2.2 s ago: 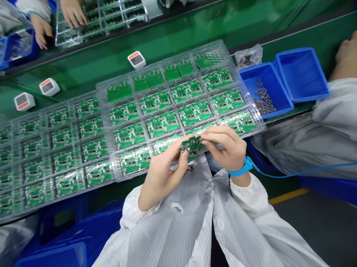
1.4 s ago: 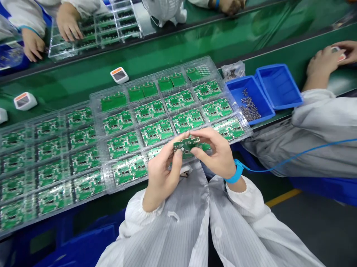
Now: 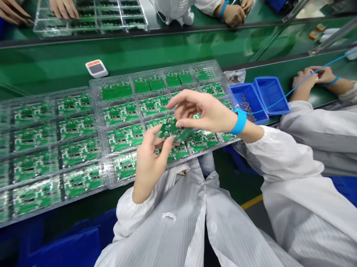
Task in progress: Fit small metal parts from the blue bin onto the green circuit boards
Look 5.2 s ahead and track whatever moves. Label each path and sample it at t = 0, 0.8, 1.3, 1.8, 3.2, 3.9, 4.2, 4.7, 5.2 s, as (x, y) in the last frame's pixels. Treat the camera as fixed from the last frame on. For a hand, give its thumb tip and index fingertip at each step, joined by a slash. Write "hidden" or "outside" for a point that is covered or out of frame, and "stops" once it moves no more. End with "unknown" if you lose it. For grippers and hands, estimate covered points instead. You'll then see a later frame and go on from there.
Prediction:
small green circuit board: (174, 130) (154, 138) (171, 137) (189, 134) (201, 132) (191, 134) (189, 137) (188, 141) (189, 141)
left hand: (173, 138)/(165, 126) (146, 142)/(133, 133) unknown
right hand: (172, 128)/(165, 109) (272, 98)/(271, 95) (261, 106)/(260, 104) (262, 101)/(263, 101) (198, 135)/(199, 138) (191, 140)/(191, 143) (199, 133)/(200, 139) (198, 135)/(201, 141) (195, 136)/(198, 141)

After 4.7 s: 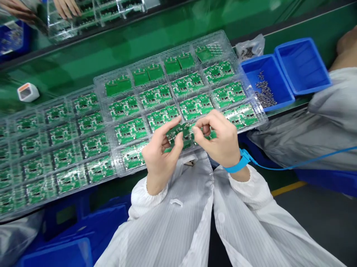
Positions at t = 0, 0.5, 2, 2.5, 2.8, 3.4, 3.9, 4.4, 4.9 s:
small green circuit board: (180, 133) (182, 133) (221, 46) (219, 47) (218, 47) (215, 47) stops
small green circuit board: (204, 53) (204, 53) (204, 53) (203, 48) (171, 66) (151, 128) (159, 128) (181, 131) (183, 132)
left hand: (180, 134)/(178, 121) (187, 137)/(182, 122) (147, 148)/(143, 138) (152, 147)/(150, 137) (161, 142)/(153, 120) (151, 131)/(161, 130) (165, 133)/(156, 126) (190, 137)/(191, 139) (188, 140)/(192, 140)
right hand: (195, 126)/(198, 133) (193, 127)/(196, 133) (214, 41)/(215, 42) (201, 48)/(206, 43) (180, 62)/(183, 59) (202, 122)/(201, 122) (198, 126)/(199, 128) (195, 139)/(191, 142) (190, 142)/(194, 143)

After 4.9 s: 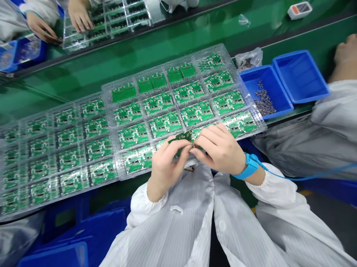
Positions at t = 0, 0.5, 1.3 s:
left hand: (188, 146)/(191, 146) (183, 147)/(180, 130) (185, 152)/(190, 134)
right hand: (190, 148)/(194, 149) (195, 139)/(196, 146) (191, 137)/(199, 147)

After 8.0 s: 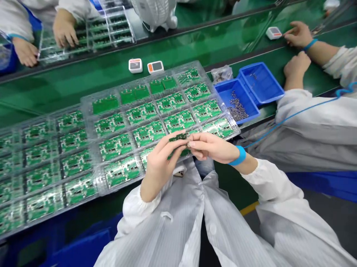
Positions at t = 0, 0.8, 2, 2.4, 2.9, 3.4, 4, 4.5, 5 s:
small green circuit board: (180, 138) (172, 144) (171, 147) (164, 144) (158, 143) (184, 68) (187, 76) (185, 76) (182, 77)
small green circuit board: (170, 83) (170, 83) (170, 83) (170, 83) (170, 83) (170, 83) (170, 83) (168, 81) (132, 125)
left hand: (183, 146)/(188, 141) (175, 146)/(178, 139) (173, 152)/(172, 136) (167, 149)/(161, 133) (161, 147)/(153, 133) (153, 157)/(139, 137) (132, 167)/(114, 148) (124, 166)/(114, 151) (126, 156)/(115, 138)
right hand: (186, 143)/(192, 149) (181, 143)/(183, 150) (176, 142)/(185, 146) (170, 141)/(175, 139) (160, 153)/(170, 142) (191, 69)/(195, 64) (188, 73)/(196, 77) (161, 84)/(173, 86) (133, 126)/(139, 112)

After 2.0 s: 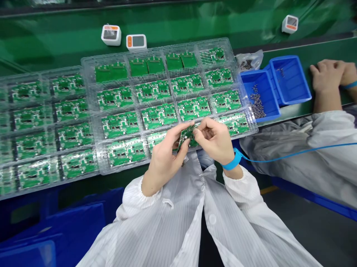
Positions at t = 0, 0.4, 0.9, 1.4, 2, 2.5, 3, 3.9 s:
small green circuit board: (187, 136) (181, 130) (176, 128) (212, 44) (211, 56) (209, 56) stops
small green circuit board: (189, 60) (189, 60) (189, 60) (189, 60) (189, 60) (188, 58) (147, 102) (126, 132)
left hand: (188, 141)/(192, 123) (182, 137)/(178, 118) (178, 134)/(172, 117) (166, 144)/(156, 118) (142, 150)/(125, 127) (133, 149)/(124, 130) (137, 137)/(125, 114) (125, 134)/(117, 117)
right hand: (192, 130)/(202, 137) (188, 128)/(191, 127) (177, 141)/(186, 130) (220, 47)/(226, 41) (213, 52)/(219, 59) (181, 59)/(192, 65) (150, 103)/(158, 88) (169, 145)/(173, 148)

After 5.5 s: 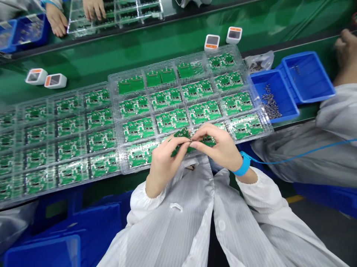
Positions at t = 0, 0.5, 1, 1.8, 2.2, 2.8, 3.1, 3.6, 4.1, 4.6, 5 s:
small green circuit board: (182, 136) (182, 140) (185, 141) (189, 143) (189, 142) (187, 145) (195, 144) (191, 138) (180, 139) stops
left hand: (187, 143)/(191, 143) (184, 145)/(179, 124) (186, 146)/(188, 131) (189, 147)/(195, 134) (192, 147)/(194, 131) (193, 148)/(192, 131) (203, 147)/(202, 129) (208, 139)/(202, 122) (194, 137)/(186, 121) (192, 137)/(184, 120) (193, 138)/(185, 126)
right hand: (188, 144)/(192, 143) (192, 135)/(196, 138) (192, 133)/(196, 136) (192, 133)/(195, 136) (194, 136)/(196, 136) (202, 138)/(197, 137) (212, 137)/(207, 136) (285, 91)/(277, 86) (289, 86)/(287, 87) (298, 76)/(292, 78) (297, 81)/(292, 84)

